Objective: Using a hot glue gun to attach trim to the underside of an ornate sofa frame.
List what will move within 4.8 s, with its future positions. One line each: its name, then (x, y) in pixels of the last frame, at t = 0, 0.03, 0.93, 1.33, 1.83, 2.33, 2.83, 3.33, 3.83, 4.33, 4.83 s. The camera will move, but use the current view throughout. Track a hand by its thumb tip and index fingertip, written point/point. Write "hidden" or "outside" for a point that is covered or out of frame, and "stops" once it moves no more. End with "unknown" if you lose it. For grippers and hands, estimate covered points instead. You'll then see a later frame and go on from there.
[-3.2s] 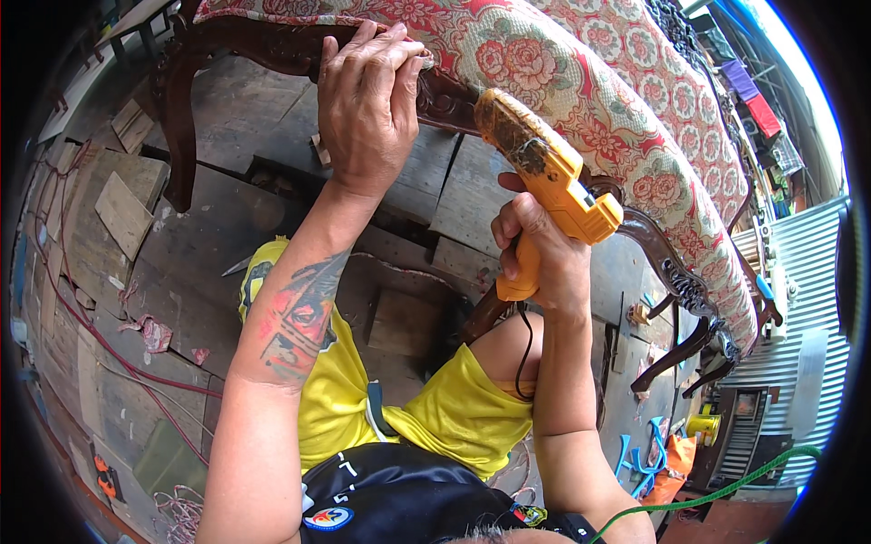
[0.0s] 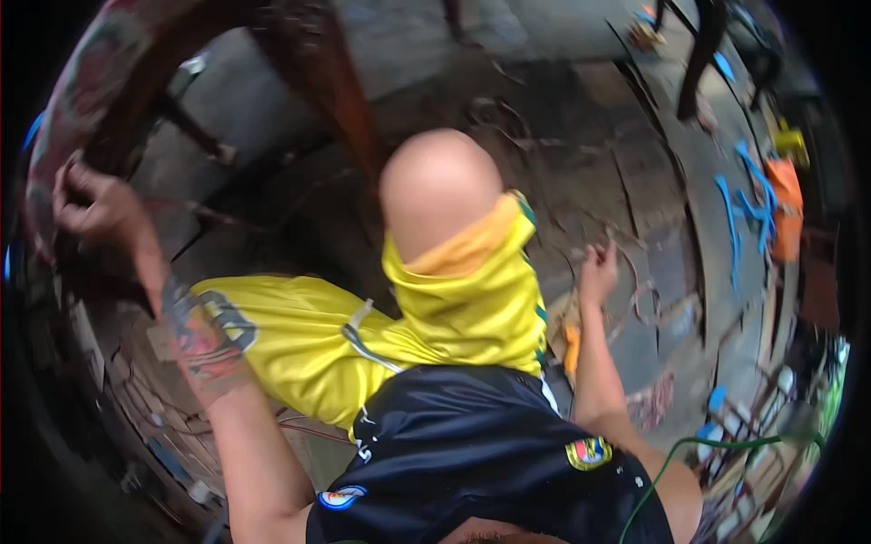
floral fabric trim cord: (152, 203) (154, 207) (112, 170) (119, 170) (146, 116) (151, 111) (155, 106) (166, 118) (167, 113) (170, 112) (175, 114)
left hand: (72, 159)/(70, 166) (75, 160)/(71, 165) (80, 158)/(72, 153) (88, 149)/(78, 146) (85, 147)/(77, 144) (90, 148)/(78, 138) (91, 150)/(82, 139) (90, 151)/(81, 142) (97, 150)/(82, 135) stops
right hand: (586, 247)/(606, 240) (591, 224)/(609, 214) (111, 177)/(125, 171) (124, 190)/(136, 177) (86, 145)/(101, 126) (84, 118)/(78, 113) (96, 108)/(87, 108) (117, 106)/(103, 111) (123, 98)/(108, 106) (129, 95)/(107, 108) (132, 93)/(111, 106)

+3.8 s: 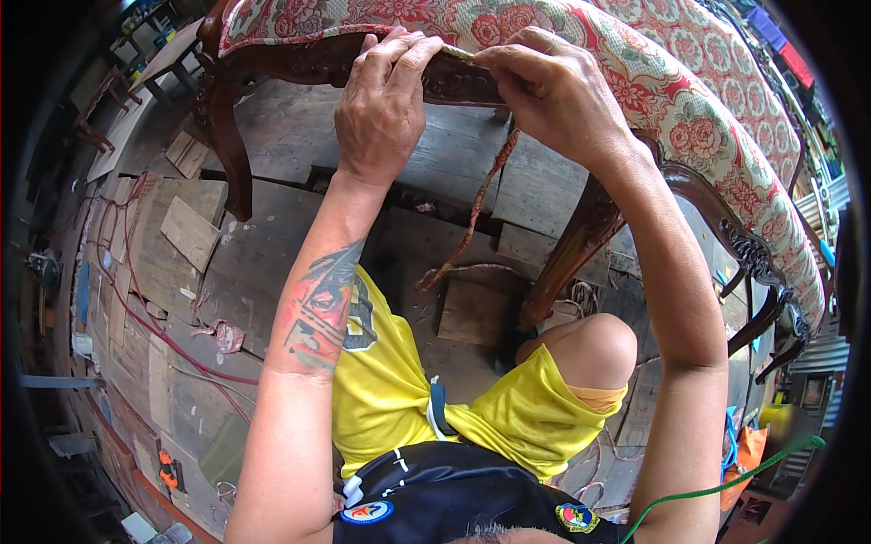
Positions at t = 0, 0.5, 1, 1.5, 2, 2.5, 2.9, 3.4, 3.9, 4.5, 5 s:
left hand: (421, 63)/(440, 39) (423, 65)/(443, 39) (420, 67)/(442, 41) (424, 70)/(441, 41) (436, 78)/(450, 45) (440, 82)/(455, 48) (444, 85)/(455, 50) (457, 94)/(452, 50) stops
right hand: (498, 77)/(481, 60) (497, 80)/(475, 59) (498, 81)/(477, 62) (501, 82)/(479, 63) (501, 82)/(479, 63) (510, 84)/(478, 58) (513, 87)/(477, 55) (511, 86)/(475, 55) (508, 87)/(483, 56) (508, 91)/(479, 56) (501, 91)/(479, 60)

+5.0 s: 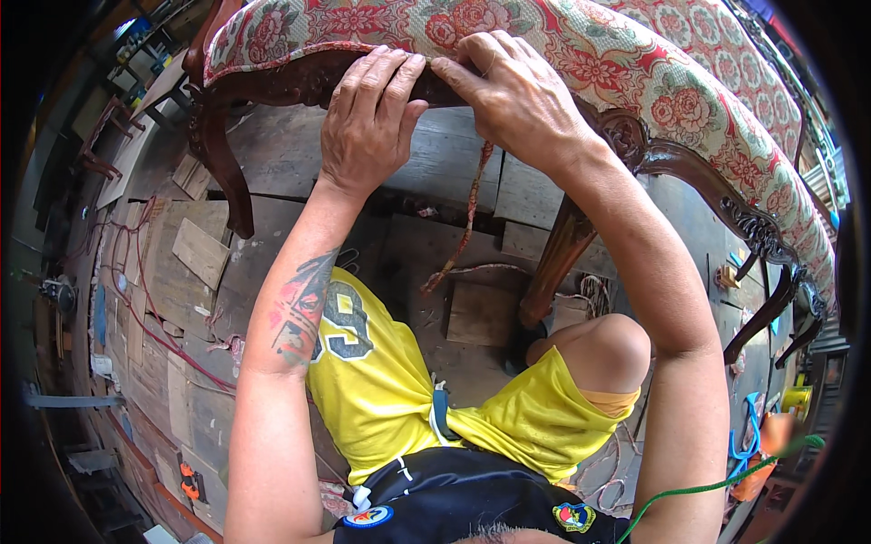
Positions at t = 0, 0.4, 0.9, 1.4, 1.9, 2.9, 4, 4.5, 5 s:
left hand: (423, 97)/(420, 58) (427, 97)/(428, 61) (440, 101)/(430, 61) (438, 102)/(426, 62) (429, 93)/(423, 60) (435, 102)/(425, 63) (452, 118)/(432, 68) stops

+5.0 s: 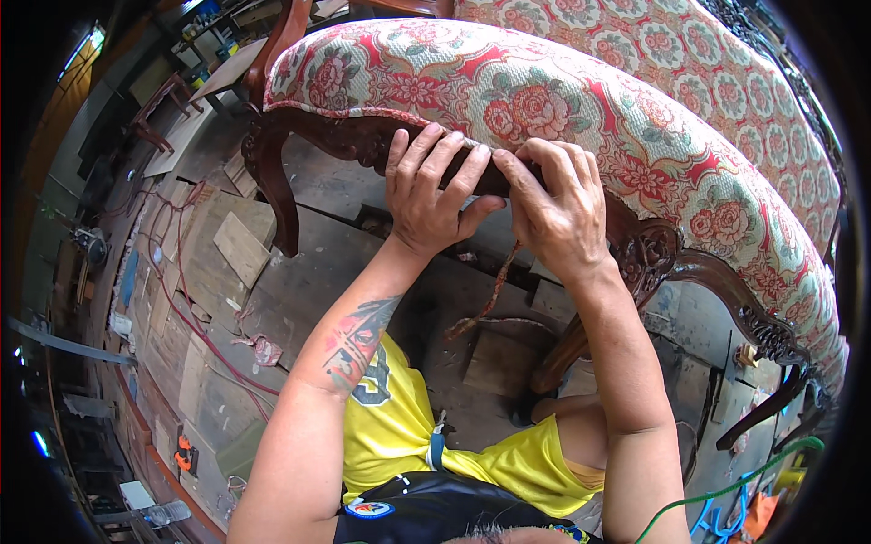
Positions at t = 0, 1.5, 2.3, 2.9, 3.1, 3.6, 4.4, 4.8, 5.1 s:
left hand: (503, 202)/(483, 149) (509, 199)/(492, 149) (505, 197)/(490, 148) (508, 193)/(490, 148) (509, 194)/(490, 149) (510, 200)/(487, 146) (504, 194)/(480, 148) (488, 180)/(473, 149) (468, 162)/(465, 131)
right hand: (519, 190)/(504, 152) (530, 187)/(506, 151) (529, 187)/(505, 151) (525, 188)/(499, 152) (523, 191)/(492, 150) (517, 189)/(486, 141) (514, 185)/(480, 139) (507, 181)/(480, 137) (498, 178)/(480, 139)

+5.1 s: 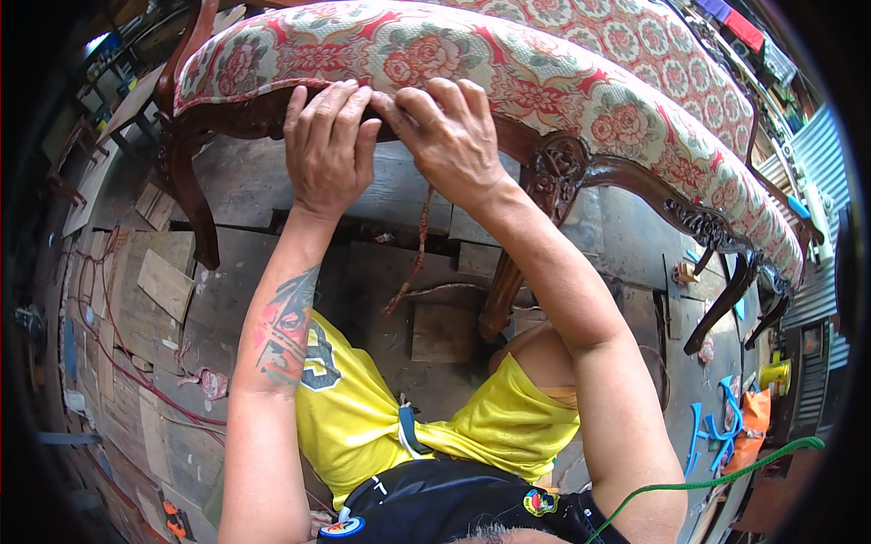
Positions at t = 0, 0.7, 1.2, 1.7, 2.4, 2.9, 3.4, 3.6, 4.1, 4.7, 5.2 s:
floral fabric trim cord: (430, 194) (433, 204) (435, 209) (439, 215) stops
left hand: (372, 117)/(366, 90) (355, 120)/(353, 90) (329, 147)/(329, 133) (341, 290)/(344, 314) (330, 279)/(342, 294) (325, 285)/(338, 294) (314, 289)/(328, 294) (312, 293)/(327, 296) (307, 296)/(322, 296) (310, 295)/(326, 295) (315, 291)/(334, 291)
right hand: (402, 129)/(381, 95) (394, 129)/(372, 97) (389, 129)/(372, 98) (379, 129)/(376, 107) (375, 123)/(374, 107) (381, 128)/(370, 102) stops

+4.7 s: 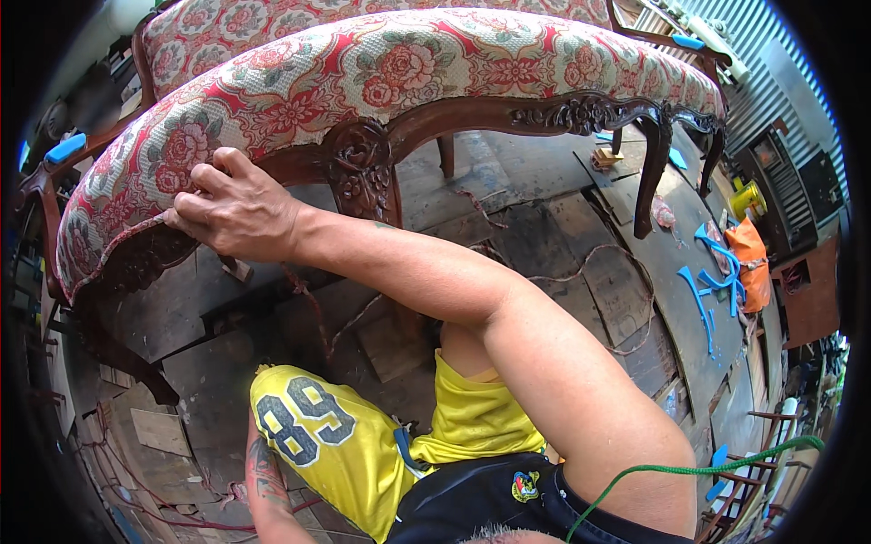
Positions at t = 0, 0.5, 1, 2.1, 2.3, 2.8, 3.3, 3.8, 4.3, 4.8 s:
floral fabric trim cord: (290, 273) (292, 275) (284, 273) (265, 257) (265, 252) (266, 252) (268, 250) (267, 251) (263, 255) (263, 259)
left hand: (258, 381)/(272, 372) (259, 376)/(274, 367) (262, 382)/(276, 375) (199, 362)/(195, 333) (202, 364)/(199, 336) (202, 361)/(202, 334) (221, 366)/(198, 329) (201, 375)/(195, 345) (194, 357)/(203, 343) (167, 239)/(162, 210)
right hand: (197, 229)/(175, 215) (200, 228)/(173, 213) (205, 228)/(173, 215) (222, 208)/(176, 202) (223, 201)/(176, 202) (227, 196)/(177, 203) (243, 185)/(175, 207) (241, 184)/(175, 206) (221, 207)/(176, 204) (220, 211)/(181, 202)

